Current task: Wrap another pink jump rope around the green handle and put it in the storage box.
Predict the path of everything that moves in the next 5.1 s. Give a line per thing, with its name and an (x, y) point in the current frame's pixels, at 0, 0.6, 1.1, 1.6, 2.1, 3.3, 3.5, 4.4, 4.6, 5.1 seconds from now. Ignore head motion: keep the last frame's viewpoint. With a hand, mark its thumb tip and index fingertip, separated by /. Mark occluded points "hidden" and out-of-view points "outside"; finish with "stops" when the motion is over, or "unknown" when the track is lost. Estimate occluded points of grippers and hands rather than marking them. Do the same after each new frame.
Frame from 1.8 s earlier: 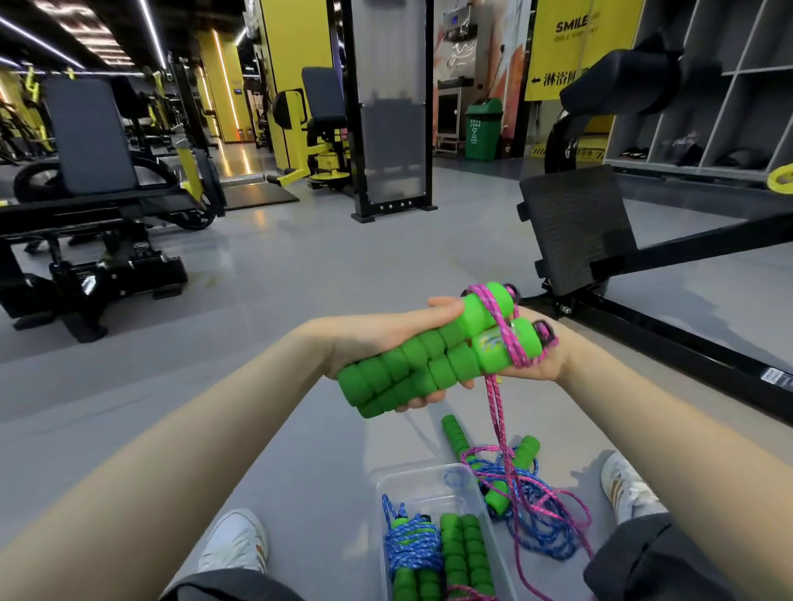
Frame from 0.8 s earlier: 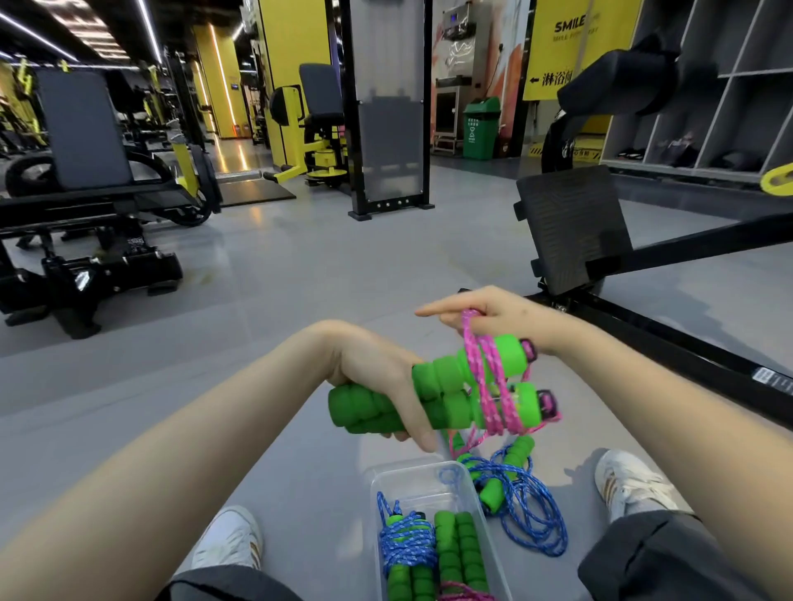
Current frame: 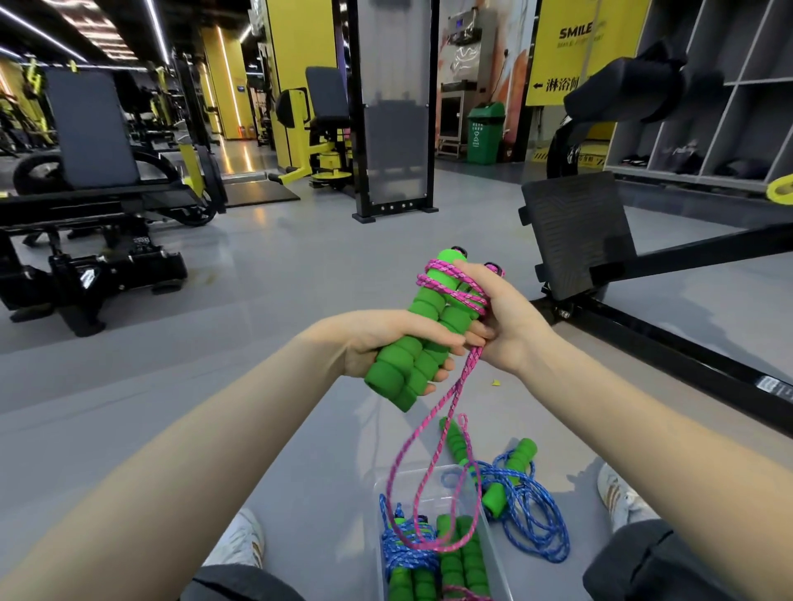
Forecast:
pink jump rope with green handles: (434, 320) (444, 309) (396, 288) (446, 387) (414, 295) (422, 307) (405, 308) (438, 379) (448, 330) (415, 310)
left hand: (463, 345)/(464, 356) (438, 281)/(461, 324) (389, 268)/(404, 305) (447, 362)/(431, 394) (402, 276)/(419, 315) (406, 292)/(419, 329) (397, 291)/(406, 324) (433, 360)/(426, 395) (434, 311)/(440, 361) (401, 290)/(416, 325)
right hand: (453, 265)/(479, 298) (480, 248)/(490, 286) (453, 306)/(452, 330) (442, 312)/(490, 322) (458, 308)/(458, 335) (460, 314)/(460, 338) (452, 319)/(456, 343) (457, 311)/(483, 337) (471, 337)/(478, 353) (455, 332)/(451, 340)

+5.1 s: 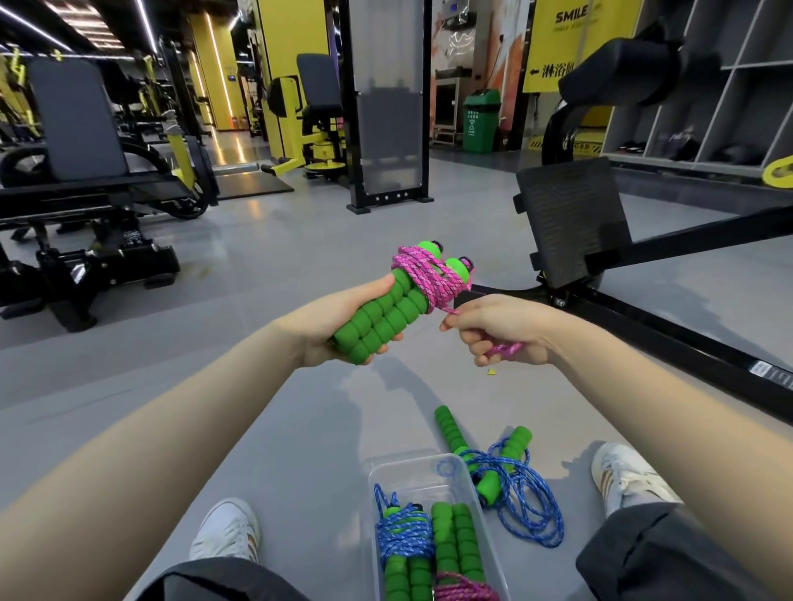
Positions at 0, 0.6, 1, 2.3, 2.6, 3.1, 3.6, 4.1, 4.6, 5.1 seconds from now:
pink jump rope with green handles: (406, 299) (408, 322) (417, 318) (432, 284) (434, 274) (436, 281) (437, 281) (435, 296) (428, 308) (433, 357)
left hand: (391, 278)/(407, 314) (411, 305)/(408, 333) (427, 314)/(400, 334) (444, 298)/(417, 299) (447, 290)/(423, 285) (447, 300)/(422, 295) (446, 302)/(426, 308) (446, 315)/(426, 321) (442, 314)/(423, 330) (443, 337)/(442, 371)
right hand: (447, 321)/(443, 329) (432, 299)/(457, 308) (439, 294)/(444, 303) (445, 278)/(456, 283) (451, 264)/(459, 267) (456, 278)/(470, 278) (467, 273)/(474, 272) (460, 283)/(471, 268) (445, 280)/(455, 272) (459, 281)/(473, 278)

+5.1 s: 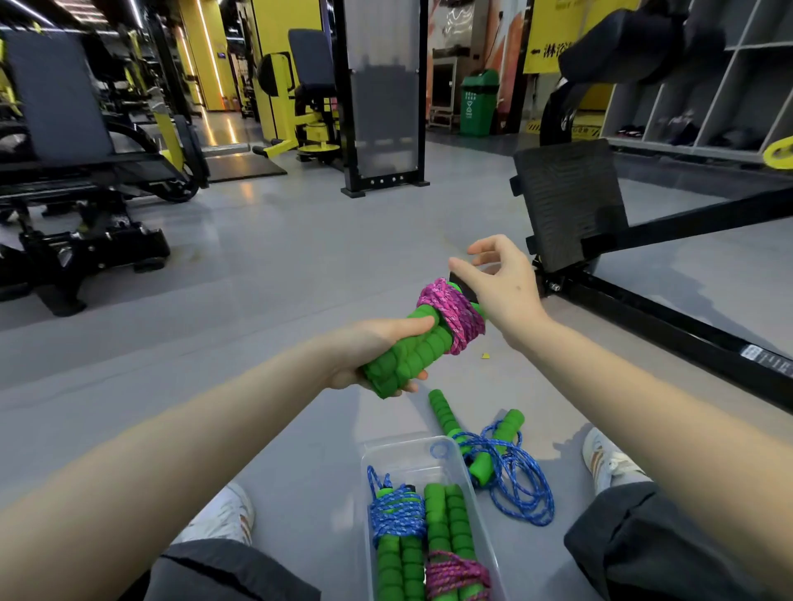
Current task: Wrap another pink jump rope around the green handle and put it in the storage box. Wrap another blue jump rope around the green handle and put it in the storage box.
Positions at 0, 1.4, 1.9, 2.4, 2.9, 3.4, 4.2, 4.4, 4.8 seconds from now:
pink jump rope with green handles: (425, 338) (402, 490) (411, 526) (393, 543) (399, 549) (401, 552) (414, 506) stops
left hand: (436, 318)/(434, 353) (398, 548)/(389, 484) (401, 451)/(435, 438) (387, 571)/(395, 468) outside/(401, 474) outside/(412, 482) (445, 391)/(433, 401) (462, 401)/(449, 406) (472, 437)/(464, 430)
right hand: (452, 261)/(467, 258) (407, 493)/(407, 471) (401, 513)/(389, 509) (384, 526)/(385, 521) (405, 531)/(403, 467) (408, 529)/(406, 474) (505, 411)/(501, 409) (501, 424)/(506, 428) (484, 430)/(492, 427)

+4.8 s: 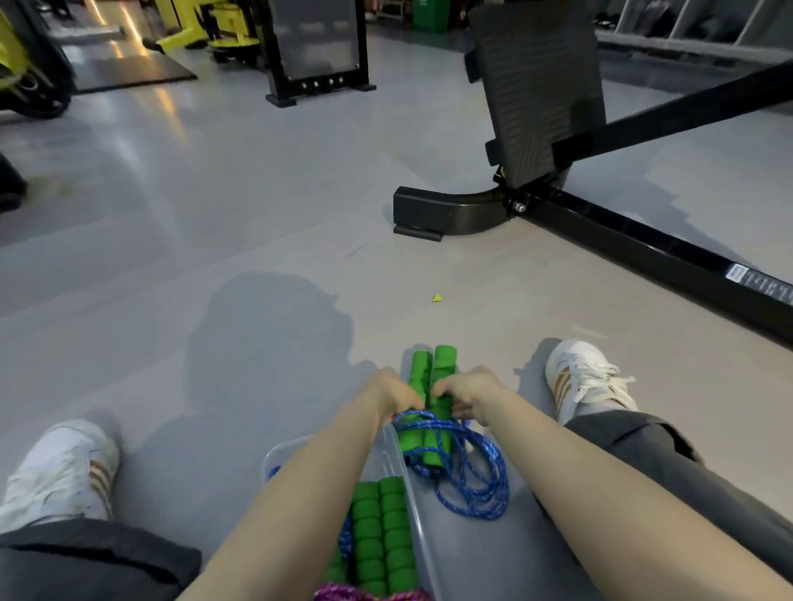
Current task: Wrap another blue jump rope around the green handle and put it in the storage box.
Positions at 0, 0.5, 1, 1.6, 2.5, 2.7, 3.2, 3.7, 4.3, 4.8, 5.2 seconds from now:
blue jump rope with green handles: (436, 419) (413, 169) (274, 60) (222, 125) (140, 278) (118, 313) outside (2, 296) outside outside outside
left hand: (416, 407)/(404, 402) (377, 183)/(364, 159) (334, 134)/(322, 105) (320, 91)/(336, 100) (242, 260)/(285, 256) (251, 307)/(298, 293) (10, 164)/outside (179, 261)/(170, 267) (175, 62)/(206, 83) outside outside
right hand: (430, 398)/(441, 392) (457, 179)/(450, 148) (323, 16)/(348, 2) (305, 105)/(286, 83) (358, 248)/(346, 243) (323, 252)/(328, 268) (461, 66)/(434, 133) (425, 378)/(443, 341) (149, 275)/(187, 164) (125, 278)/(182, 208) (211, 305)/(193, 276)

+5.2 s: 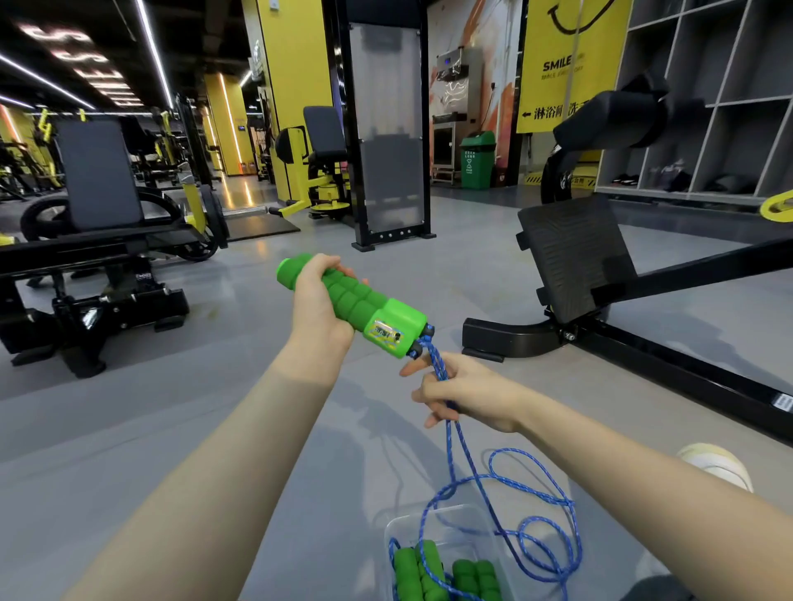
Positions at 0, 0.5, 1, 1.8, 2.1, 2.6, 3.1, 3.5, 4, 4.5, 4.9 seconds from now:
blue jump rope with green handles: (357, 307) (371, 328) (408, 308) (365, 330) (387, 333) (424, 335) (412, 302) (365, 308) (420, 322) (413, 293) (356, 293)
left hand: (345, 258)/(339, 266) (375, 279)/(368, 279) (398, 248)/(388, 254) (360, 285)/(353, 281) (390, 286)/(387, 276) (432, 273)/(430, 267) (384, 246)/(381, 255) (352, 259)/(348, 268) (426, 263)/(423, 258) (388, 235)/(388, 244) (325, 249)/(327, 256)
right hand: (414, 398)/(403, 382) (403, 377)/(405, 388) (467, 327)/(460, 331) (408, 393)/(408, 399) (435, 351)/(431, 353) (446, 300)/(486, 322) (442, 342)/(443, 355) (398, 370)/(412, 385) (437, 282)/(485, 315) (451, 350)/(459, 359) (409, 349)/(408, 365)

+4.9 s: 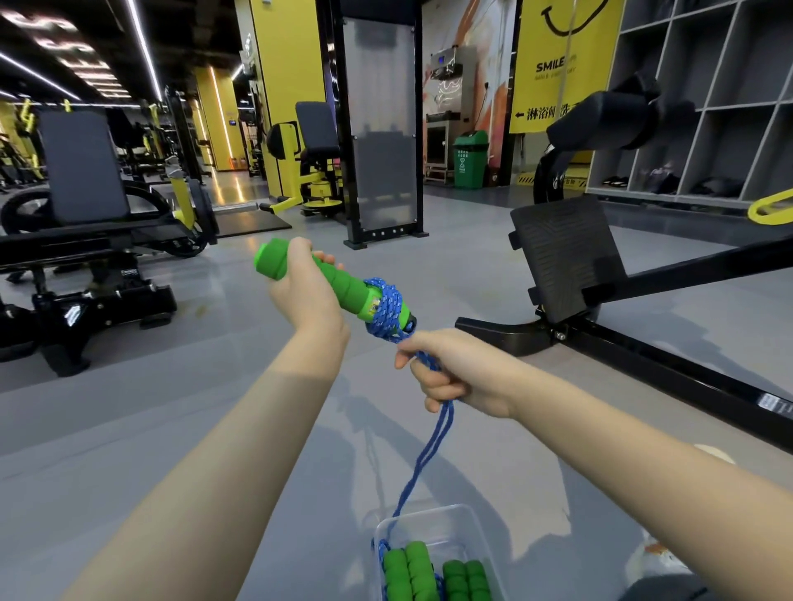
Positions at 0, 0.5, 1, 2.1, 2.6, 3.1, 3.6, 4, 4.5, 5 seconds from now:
blue jump rope with green handles: (347, 291) (389, 302) (411, 315) (376, 302) (389, 326) (407, 330) (441, 316) (395, 302) (375, 309) (437, 330)
left hand: (315, 245)/(317, 252) (385, 240)/(384, 250) (401, 251)/(403, 258) (345, 249)/(353, 259) (383, 271)/(376, 268) (400, 267)/(401, 275) (414, 243)/(422, 255) (360, 249)/(369, 263) (352, 255)/(355, 267) (432, 254)/(443, 271)
right hand: (400, 348)/(400, 365) (423, 283)/(461, 320) (463, 268)/(492, 284) (392, 363)/(387, 394) (412, 340)/(445, 367) (453, 290)/(479, 316) (455, 325)/(457, 324) (410, 363)/(401, 381) (436, 293)/(443, 321) (440, 296)/(438, 293)

